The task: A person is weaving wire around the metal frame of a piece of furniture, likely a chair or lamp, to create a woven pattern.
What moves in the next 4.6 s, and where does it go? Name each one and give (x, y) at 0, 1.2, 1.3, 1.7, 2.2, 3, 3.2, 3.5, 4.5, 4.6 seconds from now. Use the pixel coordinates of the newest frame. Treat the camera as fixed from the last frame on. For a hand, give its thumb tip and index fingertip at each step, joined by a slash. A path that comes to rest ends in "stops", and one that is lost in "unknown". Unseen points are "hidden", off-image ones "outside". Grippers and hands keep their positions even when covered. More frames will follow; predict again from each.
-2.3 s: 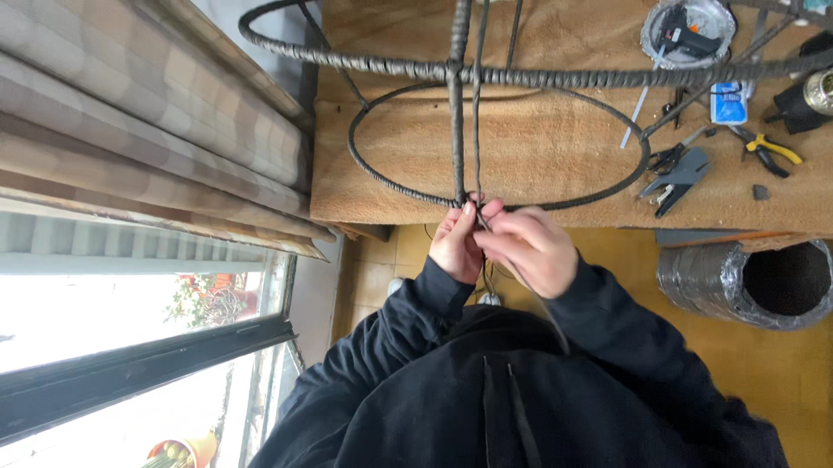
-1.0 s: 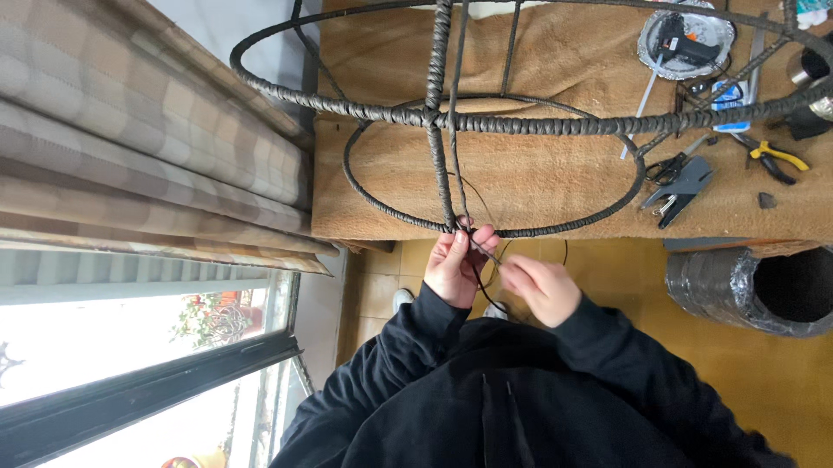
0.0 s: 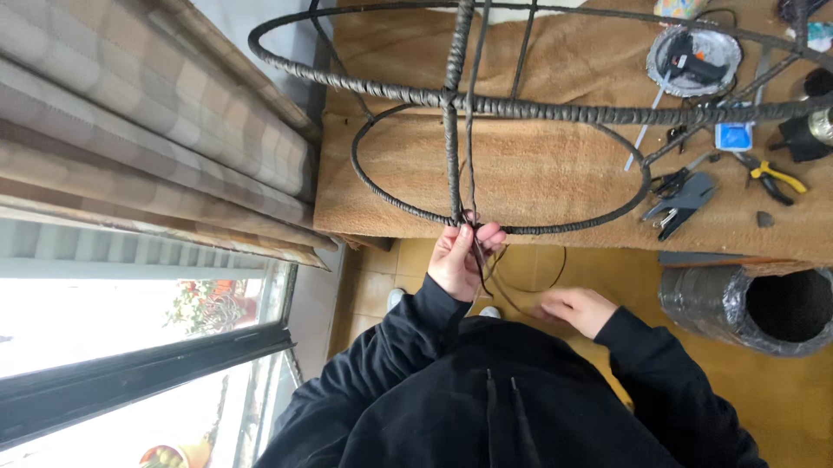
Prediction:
long dark weaving cord: (497, 283) (506, 273) (503, 262) (490, 273) (495, 271) (493, 294) (484, 262) (499, 291) (486, 257) (498, 269)
right hand: (537, 305)/(534, 313) (509, 273)/(492, 280) (510, 264)/(493, 283) (525, 297)/(519, 263) (516, 294)/(515, 285) (540, 319)/(542, 307) (488, 282)/(486, 287) (539, 318)/(552, 315) (485, 275)/(502, 290) (517, 286)/(534, 300)

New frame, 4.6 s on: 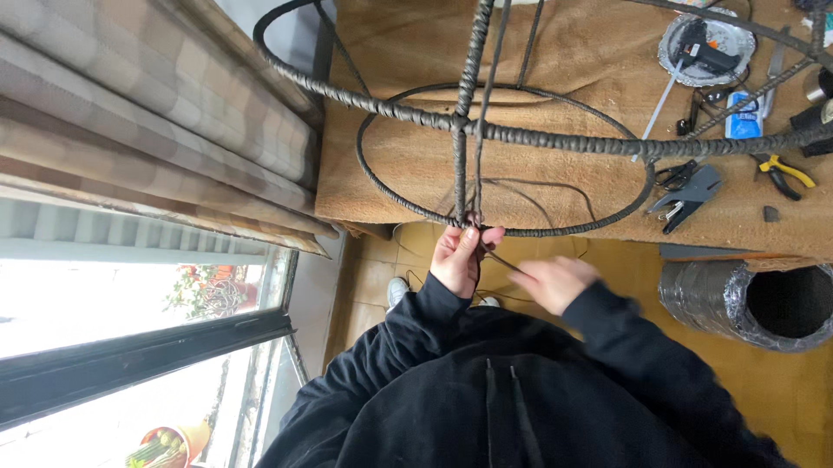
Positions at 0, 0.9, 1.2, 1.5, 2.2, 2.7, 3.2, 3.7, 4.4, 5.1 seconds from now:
long dark weaving cord: (500, 260) (487, 189) (512, 173) (486, 199) (490, 197) (503, 217) (494, 197) (501, 237) (507, 234) (512, 220)
left hand: (475, 234)/(479, 218) (459, 234)/(469, 229) (457, 233)/(467, 227) (462, 240)/(468, 239) (464, 240)/(473, 237) (465, 243)/(472, 238) (460, 235)/(469, 236) (457, 235)/(467, 225) (461, 229)/(474, 220) (457, 233)/(470, 236)
right hand: (518, 278)/(534, 292) (527, 183)/(539, 184) (596, 138)/(593, 144) (506, 210)/(496, 190) (499, 203)/(496, 195) (563, 196)/(549, 197) (530, 211)/(516, 200) (540, 263)/(524, 249) (517, 299)/(520, 261) (549, 253)/(541, 211)

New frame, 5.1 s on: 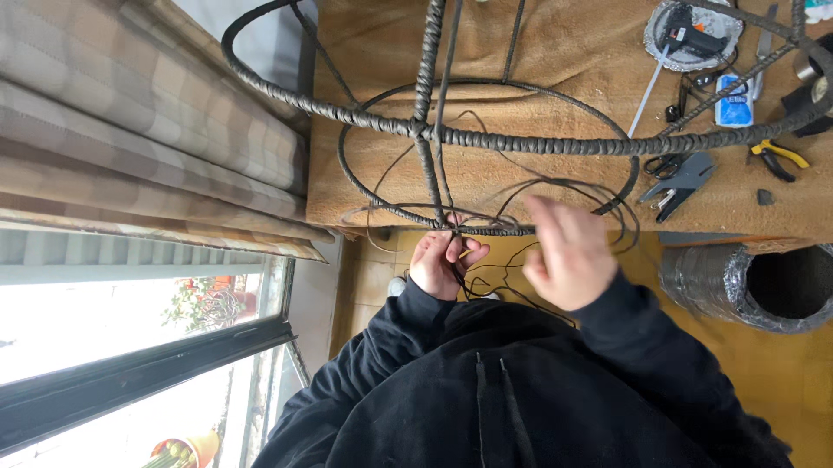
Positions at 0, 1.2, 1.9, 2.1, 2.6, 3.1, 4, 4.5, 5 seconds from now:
long dark weaving cord: (501, 218) (522, 208) (501, 206) (496, 219) (495, 212) (481, 209) (488, 247) (484, 262) (466, 231)
left hand: (447, 233)/(461, 235) (446, 240)/(455, 235) (445, 246)/(455, 235) (446, 246)/(456, 235) (444, 245)/(454, 234) (445, 246)/(456, 226) (464, 243)/(464, 217) (459, 238)/(457, 212) (455, 238)/(454, 212)
right hand: (539, 250)/(528, 209) (583, 202)/(585, 201) (535, 186)/(518, 174) (511, 217)/(487, 213) (514, 203)/(510, 207) (528, 220)/(500, 211) (536, 292)/(538, 274) (496, 285)/(500, 280) (467, 275)/(474, 261)

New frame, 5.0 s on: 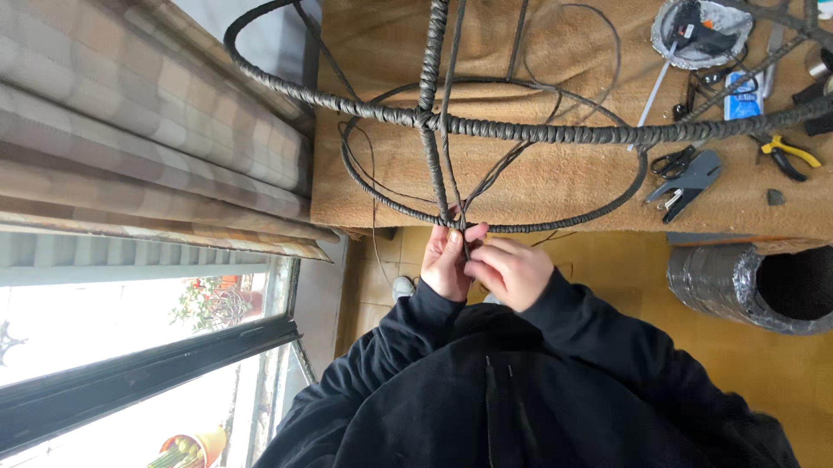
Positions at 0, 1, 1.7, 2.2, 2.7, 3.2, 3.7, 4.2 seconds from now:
long dark weaving cord: (469, 234) (478, 260) (476, 265) (488, 278) (488, 276) (488, 281) (483, 276) (468, 264)
right hand: (469, 278)/(476, 264) (495, 299)/(497, 304) (522, 283)/(532, 268) (515, 299)/(516, 299) (503, 295)/(512, 298) (511, 307)/(522, 308) (503, 310)/(500, 298) (476, 297)/(477, 298)

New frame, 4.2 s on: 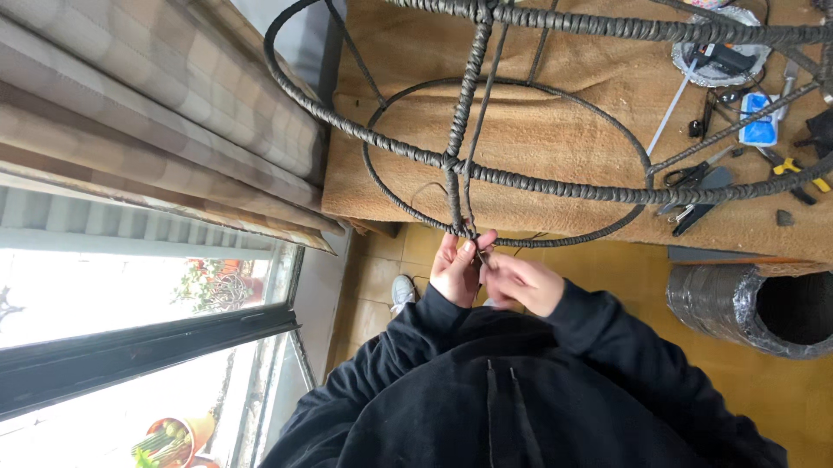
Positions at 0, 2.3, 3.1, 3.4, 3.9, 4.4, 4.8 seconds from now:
round wrapped metal frame: (531, 130) (531, 130) (531, 130) (531, 130) (531, 130) (531, 130) (512, 148)
long dark weaving cord: (482, 257) (504, 256) (485, 254) (473, 260) (462, 269) (481, 289) (533, 349)
left hand: (473, 246)/(467, 221) (462, 240)/(457, 205) (468, 239)/(464, 214) (461, 240)/(460, 229) (459, 243)/(458, 234) (463, 250)/(463, 242) (463, 255)/(461, 250)
right hand: (488, 290)/(488, 292) (644, 226)/(641, 224) (489, 241)/(492, 228) (473, 249)/(472, 245) (466, 246)/(468, 249) (493, 261)/(490, 263) (472, 293)/(451, 299)

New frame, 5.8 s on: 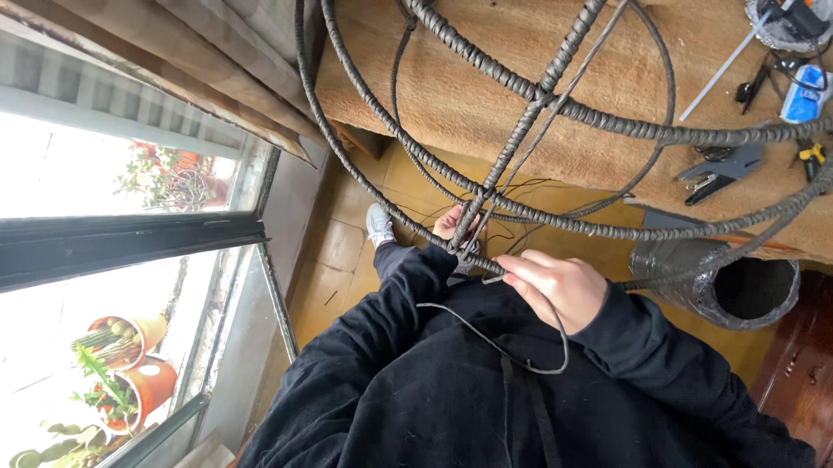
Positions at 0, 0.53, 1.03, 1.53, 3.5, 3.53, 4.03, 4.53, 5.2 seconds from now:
round wrapped metal frame: (547, 130) (580, 102) (586, 76) (557, 81) (561, 95) stops
long dark weaving cord: (560, 351) (578, 358) (545, 312) (540, 297) (506, 238) (506, 236) (526, 262) (505, 281) (469, 259)
left hand: (488, 220)/(480, 212) (511, 206)/(503, 197) (491, 176)/(488, 167) (483, 161)/(479, 162) (478, 257)/(475, 259) (481, 237)/(483, 241) (490, 322)/(503, 314) (468, 250)/(468, 240) (452, 303)/(457, 298)
right hand: (510, 280)/(497, 267) (549, 281)/(532, 257) (517, 252)/(504, 230) (501, 238)/(492, 219) (472, 258)/(476, 244) (461, 272)/(464, 259) (522, 247)/(509, 260) (529, 262)/(532, 268) (511, 247)/(502, 244)

